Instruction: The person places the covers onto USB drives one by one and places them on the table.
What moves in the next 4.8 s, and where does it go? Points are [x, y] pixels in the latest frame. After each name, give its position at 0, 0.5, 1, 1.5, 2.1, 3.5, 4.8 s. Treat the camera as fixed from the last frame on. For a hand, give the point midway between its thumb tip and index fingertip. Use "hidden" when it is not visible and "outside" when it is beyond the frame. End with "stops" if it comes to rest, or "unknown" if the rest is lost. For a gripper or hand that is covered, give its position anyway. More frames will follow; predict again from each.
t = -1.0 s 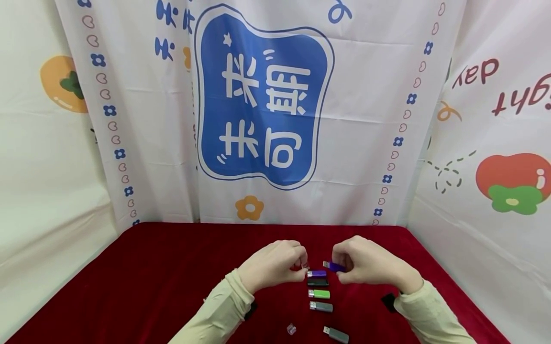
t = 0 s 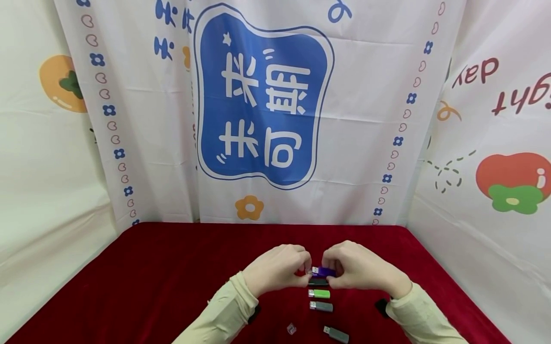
purple USB drive: [324, 271] [324, 272] [324, 272] [323, 271] [324, 268] [323, 260] [320, 312]
clear USB cap: [309, 271] [309, 273] [310, 274] [312, 272] [313, 268] [313, 259] [311, 313]
left hand: [297, 273] [298, 275] [299, 276] [298, 273] [301, 269] [303, 263] [282, 272]
right hand: [321, 276] [319, 275] [319, 275] [319, 274] [317, 271] [315, 263] [315, 314]

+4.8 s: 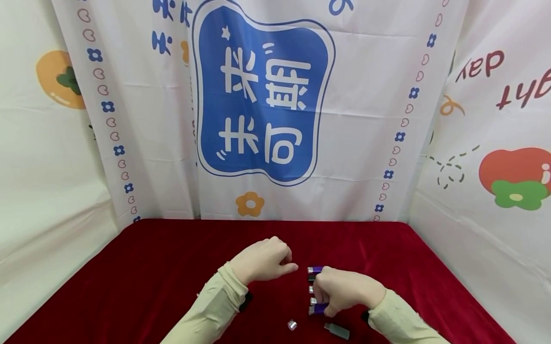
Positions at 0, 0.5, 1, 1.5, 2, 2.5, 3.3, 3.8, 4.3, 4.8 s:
gray USB drive: [337, 331] [337, 331] [337, 331] [338, 331] [338, 326] [338, 289] [341, 271] [343, 269] stops
left hand: [282, 269] [282, 269] [282, 270] [282, 271] [283, 272] [288, 288] [290, 321] [285, 326] [289, 320] [293, 300]
right hand: [315, 310] [322, 311] [329, 329] [329, 332] [330, 320] [334, 294] [334, 276] [335, 274] stops

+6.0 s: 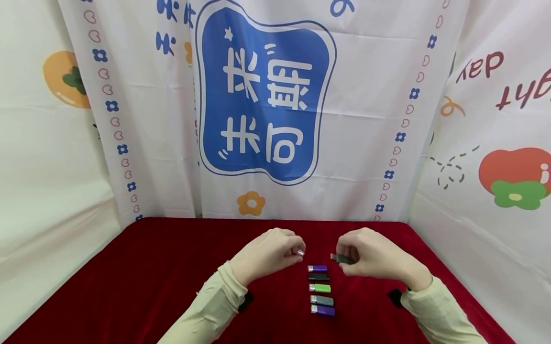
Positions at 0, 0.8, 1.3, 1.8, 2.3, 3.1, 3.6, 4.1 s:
gray USB drive: [342, 258] [336, 258] [331, 263] [330, 264] [328, 264] [326, 265] stops
clear USB cap: [300, 252] [308, 257] [312, 262] [313, 263] [314, 264] stops
left hand: [295, 256] [302, 261] [305, 265] [307, 266] [307, 269] [307, 268] [305, 272] [304, 273]
right hand: [334, 264] [328, 262] [322, 267] [322, 267] [319, 268] stops

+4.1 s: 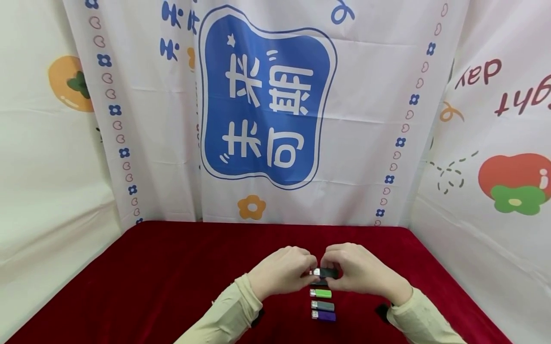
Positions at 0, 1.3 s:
gray USB drive: [326, 273] [320, 323]
clear USB cap: [316, 271] [312, 324]
left hand: [306, 278] [286, 273]
right hand: [319, 276] [318, 321]

